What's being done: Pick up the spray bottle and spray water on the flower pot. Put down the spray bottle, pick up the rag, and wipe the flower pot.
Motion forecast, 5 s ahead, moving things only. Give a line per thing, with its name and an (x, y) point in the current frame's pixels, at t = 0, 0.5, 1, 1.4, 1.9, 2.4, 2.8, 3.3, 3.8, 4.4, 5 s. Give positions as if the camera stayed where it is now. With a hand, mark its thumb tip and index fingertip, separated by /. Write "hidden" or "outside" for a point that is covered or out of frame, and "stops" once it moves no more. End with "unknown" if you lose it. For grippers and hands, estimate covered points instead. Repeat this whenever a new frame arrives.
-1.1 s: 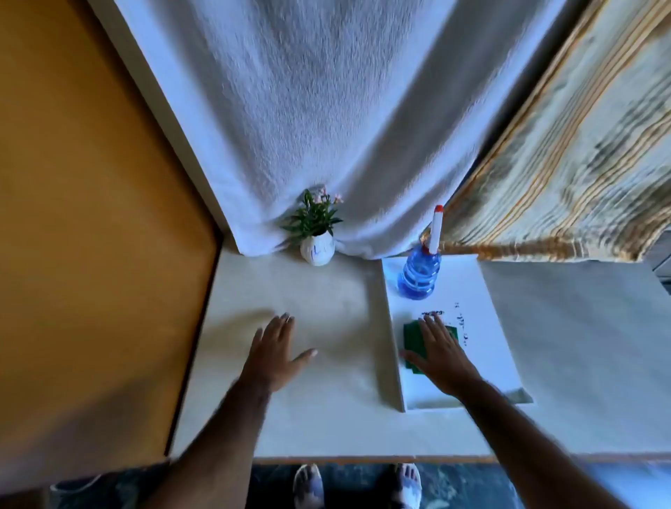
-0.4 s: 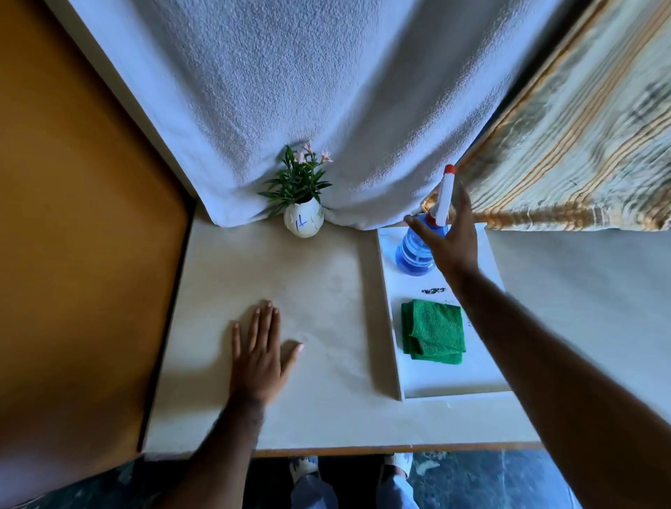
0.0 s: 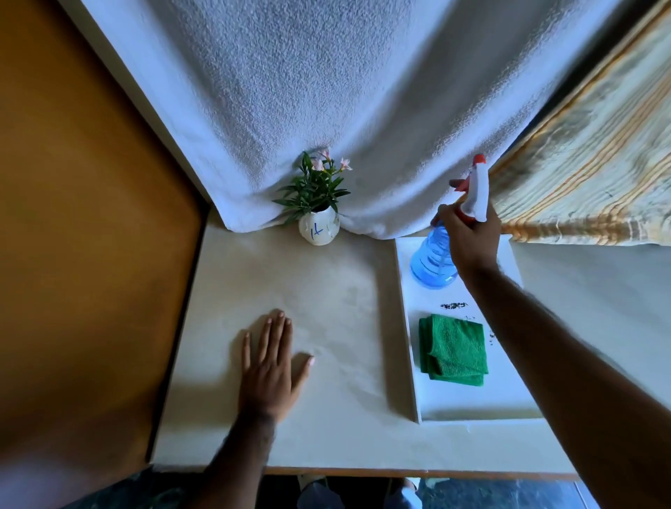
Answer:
blue spray bottle: (445, 244) (349, 317) (348, 316) (349, 311) (438, 244) (450, 245) stops
green folded rag: (453, 349) (453, 349) (453, 349) (453, 349) (453, 349) (453, 349) (453, 349) (444, 342) (301, 261) (298, 260) (310, 242)
right hand: (446, 212)/(450, 189) (325, 277)/(326, 268) (313, 261)/(324, 278) (323, 265)/(325, 270) (441, 209)/(448, 188) (445, 212)/(462, 199) (435, 348)/(460, 302) (472, 364)/(451, 325) (314, 264)/(297, 256) (314, 260)/(294, 257) (321, 242)/(304, 244)

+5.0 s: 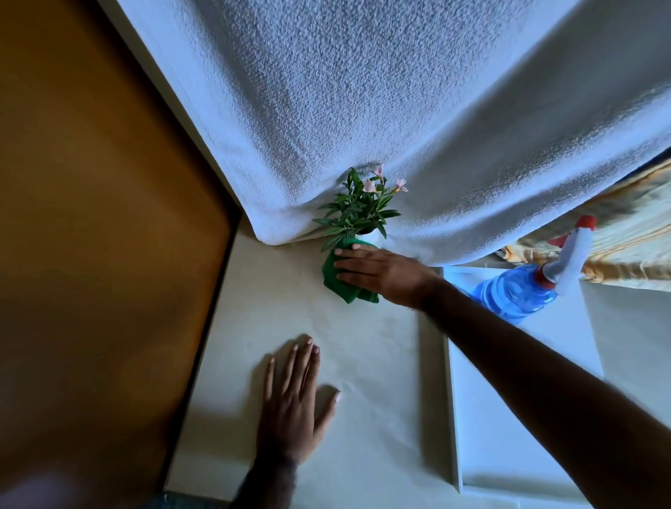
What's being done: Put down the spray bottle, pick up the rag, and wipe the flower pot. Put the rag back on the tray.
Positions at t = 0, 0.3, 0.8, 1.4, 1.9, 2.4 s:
green folded rag: (350, 271) (349, 293) (350, 269) (328, 294) (465, 374) (515, 418)
right hand: (362, 270)/(343, 269) (374, 295)/(343, 291) (354, 270)/(337, 266) (364, 292)/(328, 275) (495, 392)/(462, 349) (491, 449)/(505, 385)

